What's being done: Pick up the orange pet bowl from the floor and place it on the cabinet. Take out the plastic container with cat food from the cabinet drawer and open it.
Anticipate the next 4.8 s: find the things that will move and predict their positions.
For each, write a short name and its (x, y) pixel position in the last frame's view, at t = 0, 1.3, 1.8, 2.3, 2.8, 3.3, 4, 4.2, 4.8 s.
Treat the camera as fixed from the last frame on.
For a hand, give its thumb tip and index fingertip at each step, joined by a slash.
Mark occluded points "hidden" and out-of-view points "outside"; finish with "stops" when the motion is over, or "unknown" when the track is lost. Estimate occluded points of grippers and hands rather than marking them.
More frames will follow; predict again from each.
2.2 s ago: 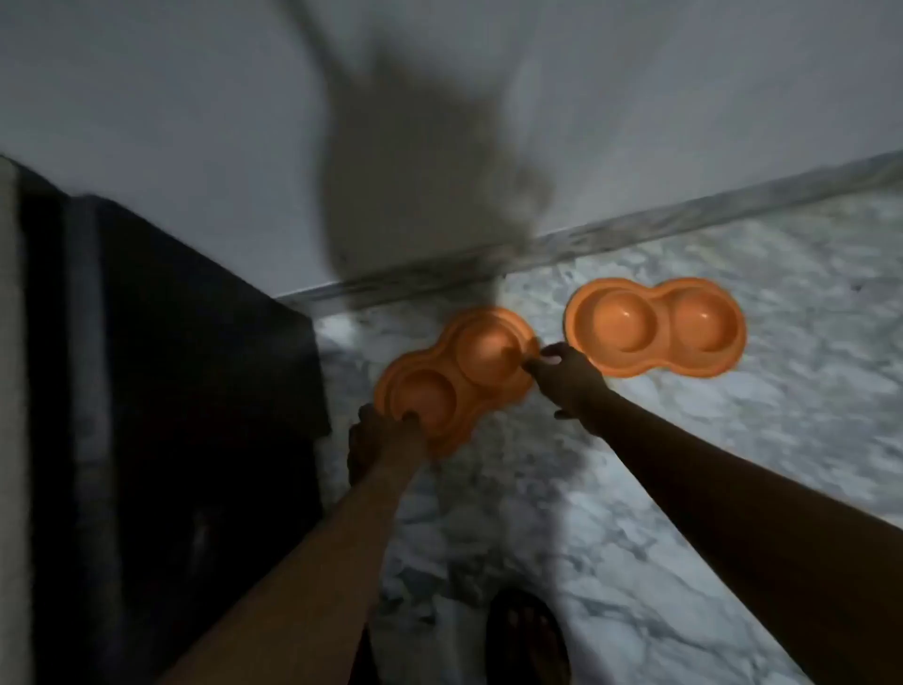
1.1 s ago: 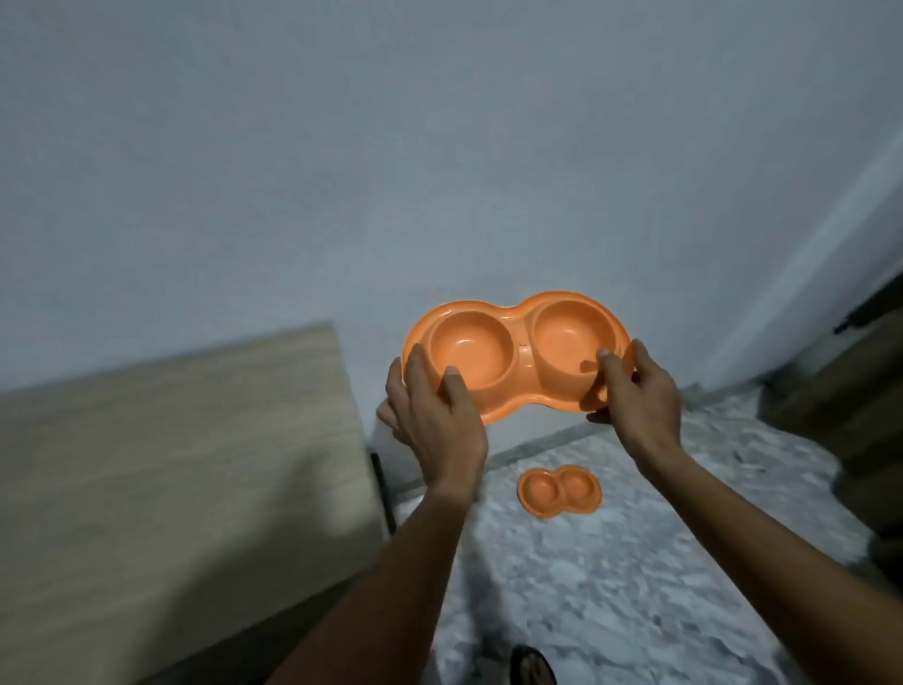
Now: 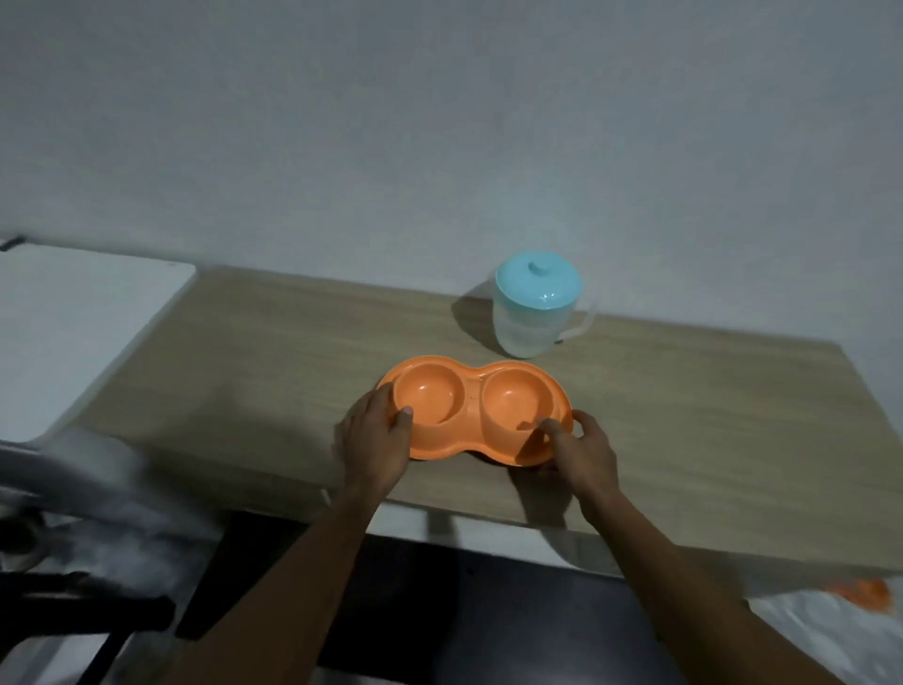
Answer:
clear plastic cat food container: hidden (392, 495) (395, 502) (374, 598) (306, 401) (323, 370) (326, 368) (331, 367) (333, 351)
clear container lid with blue rim: hidden hidden (392, 496) (367, 584) (292, 386) (310, 352) (315, 352) (319, 352) (319, 337)
left hand: (406, 407)/(390, 386) (373, 505)/(354, 491) (364, 502)/(363, 496) (312, 587)/(323, 590) (265, 393)/(274, 400) (294, 353)/(299, 353) (337, 331)/(332, 348) (342, 336)/(341, 353) (334, 311)/(328, 311)
right hand: (538, 414)/(564, 408) (431, 517)/(434, 509) (428, 511)/(426, 501) (421, 603)/(420, 589) (345, 377)/(348, 403) (364, 364)/(365, 373) (309, 378)/(310, 392) (316, 379)/(314, 395) (324, 369)/(331, 383)

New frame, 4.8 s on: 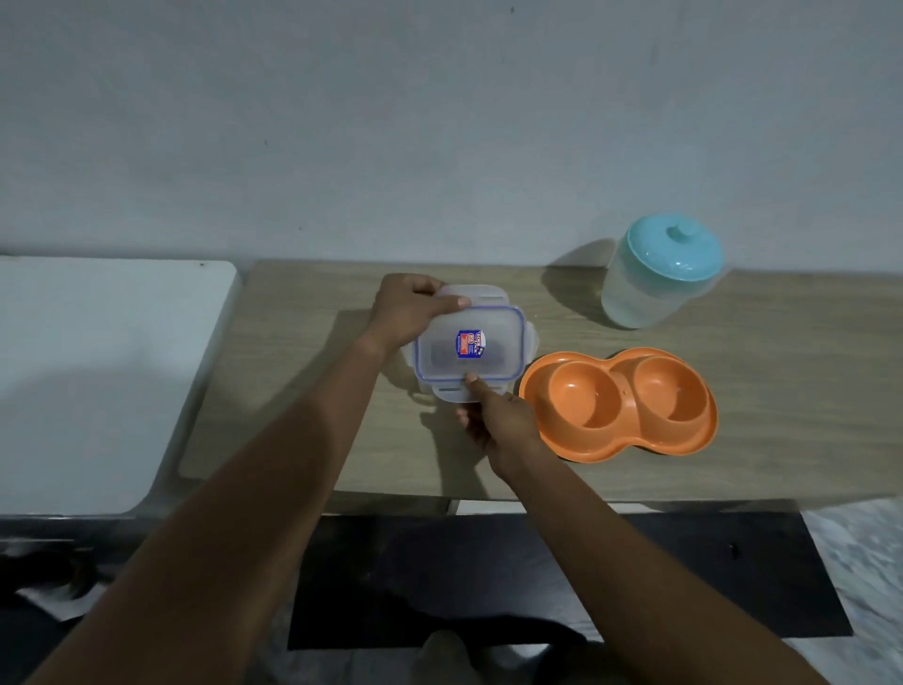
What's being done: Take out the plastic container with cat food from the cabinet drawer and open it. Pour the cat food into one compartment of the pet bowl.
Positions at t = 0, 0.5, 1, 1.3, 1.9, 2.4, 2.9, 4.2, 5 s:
clear plastic cat food container: (468, 353) (467, 359) (467, 359) (466, 358) (528, 352) (650, 357) (677, 357) (666, 354) (668, 358)
clear container lid with blue rim: (470, 343) (484, 415) (464, 452) stops
left hand: (468, 307)/(451, 306) (455, 448)/(457, 430) (429, 370)/(408, 350) (429, 378)/(429, 371) (481, 372)/(482, 363) (612, 451)/(579, 384) (597, 457)/(558, 374) (590, 453)/(556, 371) (590, 453)/(552, 372)
right hand: (464, 375)/(466, 387) (525, 409)/(496, 416) (503, 450)/(524, 459) (502, 445)/(539, 432) (579, 346)/(565, 349) (693, 385)/(685, 381) (717, 380)/(724, 348) (694, 386)/(704, 328) (698, 386)/(710, 334)

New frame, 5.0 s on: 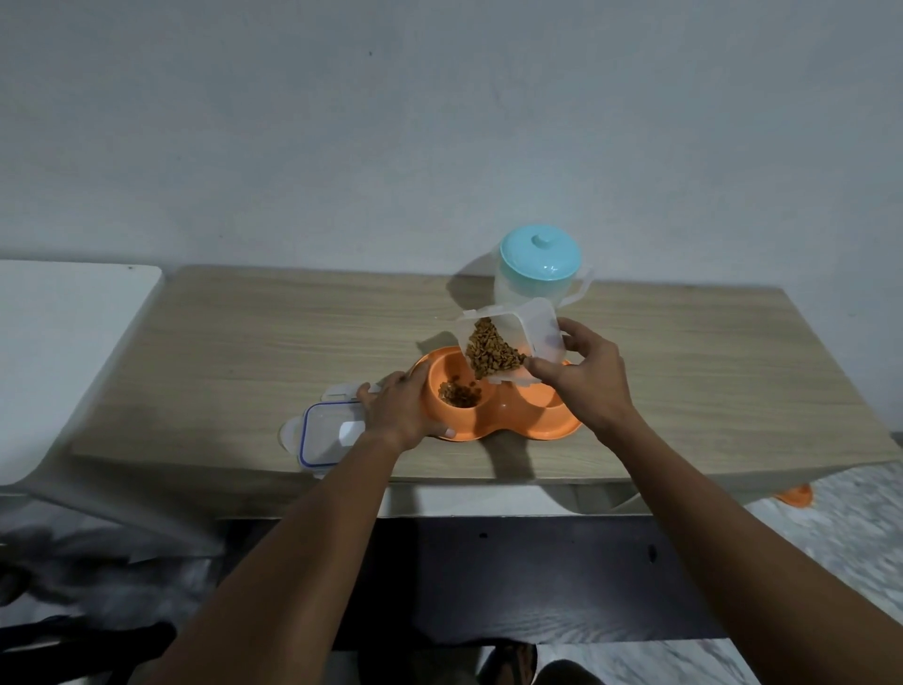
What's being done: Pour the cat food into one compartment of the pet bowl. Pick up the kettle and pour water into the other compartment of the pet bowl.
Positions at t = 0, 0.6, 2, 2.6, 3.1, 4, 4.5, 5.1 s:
clear plastic cat food container: (508, 340) (507, 335) (508, 338) (462, 302) (437, 302) stops
clear pitcher with light blue lid: (536, 268) (536, 268) (536, 268) (536, 268) (536, 268) (532, 276) (553, 279) (615, 325)
left hand: (457, 432)/(431, 362) (457, 432)/(432, 360) (457, 433)/(430, 360) (478, 409)/(440, 360) (476, 408)/(438, 359) (498, 412)/(457, 354) (495, 415)/(451, 346) (495, 409)/(452, 344)
right hand: (528, 363)/(544, 321) (527, 355)/(545, 311) (529, 356)/(548, 316) (490, 308)/(490, 310) (467, 305)/(464, 313) (564, 246)/(574, 258) (571, 261)/(577, 282) (660, 283)/(653, 320)

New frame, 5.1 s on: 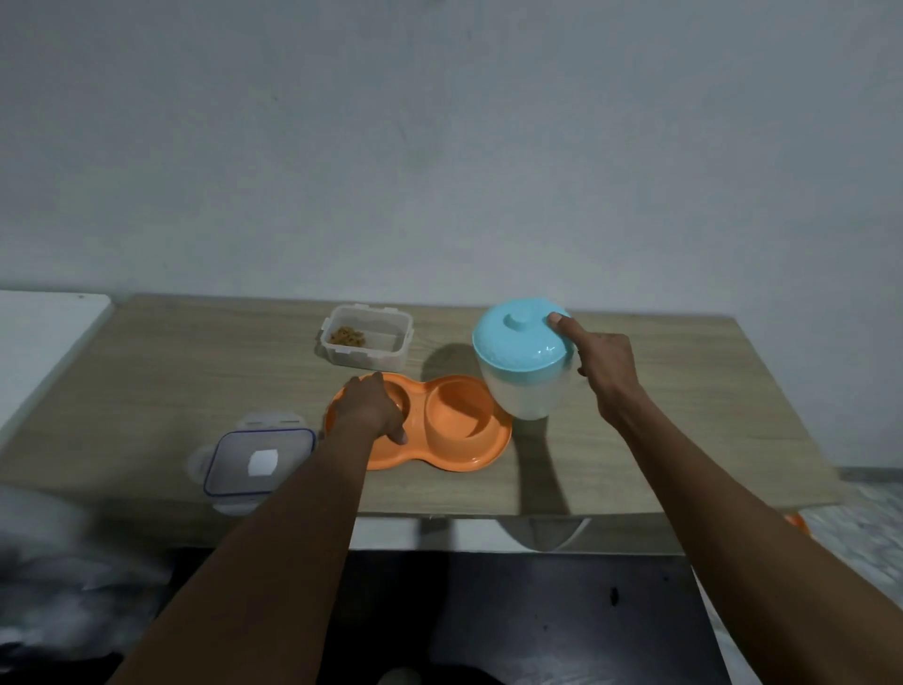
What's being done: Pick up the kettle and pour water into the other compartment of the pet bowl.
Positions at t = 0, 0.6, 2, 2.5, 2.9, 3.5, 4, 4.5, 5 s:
clear pitcher with light blue lid: (523, 357) (537, 392) (541, 391) (541, 391) (541, 387) (540, 382) (541, 380) (514, 321) (466, 308)
right hand: (551, 316)/(559, 353) (544, 348)/(578, 389) (543, 347)/(571, 384) (544, 346)/(579, 382) (546, 341)/(584, 377) (545, 337)/(581, 371) (549, 336)/(588, 369) (540, 289)/(564, 326) (492, 283)/(493, 304)

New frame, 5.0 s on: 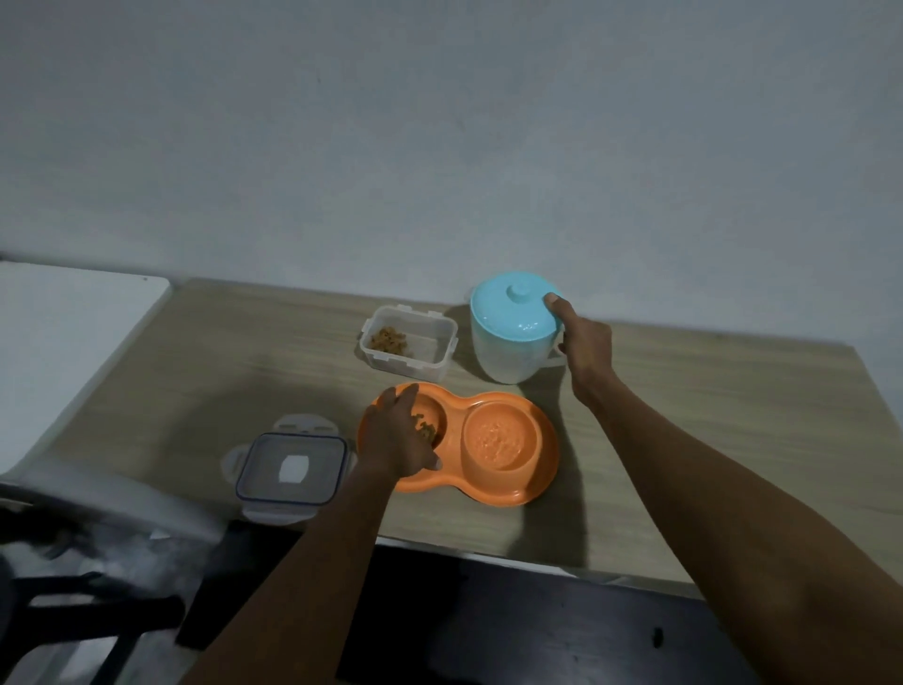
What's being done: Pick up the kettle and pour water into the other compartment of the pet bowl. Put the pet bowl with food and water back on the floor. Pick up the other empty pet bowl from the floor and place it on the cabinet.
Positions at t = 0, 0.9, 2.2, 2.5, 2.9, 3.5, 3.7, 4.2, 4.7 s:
orange double pet bowl: (457, 442) (469, 445) outside outside (828, 548) (739, 545) stops
orange double pet bowl: (883, 587) (883, 587) (883, 587) (883, 587) (883, 587) (883, 587) (883, 587) (869, 570) outside
left hand: (440, 469)/(409, 384) (389, 427)/(393, 438) outside outside (781, 541)/(778, 540) (711, 540)/(701, 534) (763, 548)/(749, 538) (825, 562)/(807, 546) outside/(900, 544)
right hand: (548, 297)/(547, 321) (562, 454)/(570, 454) outside outside (885, 563)/(880, 563) (780, 553)/(779, 554) (801, 554)/(802, 553) (888, 590)/(899, 584) outside

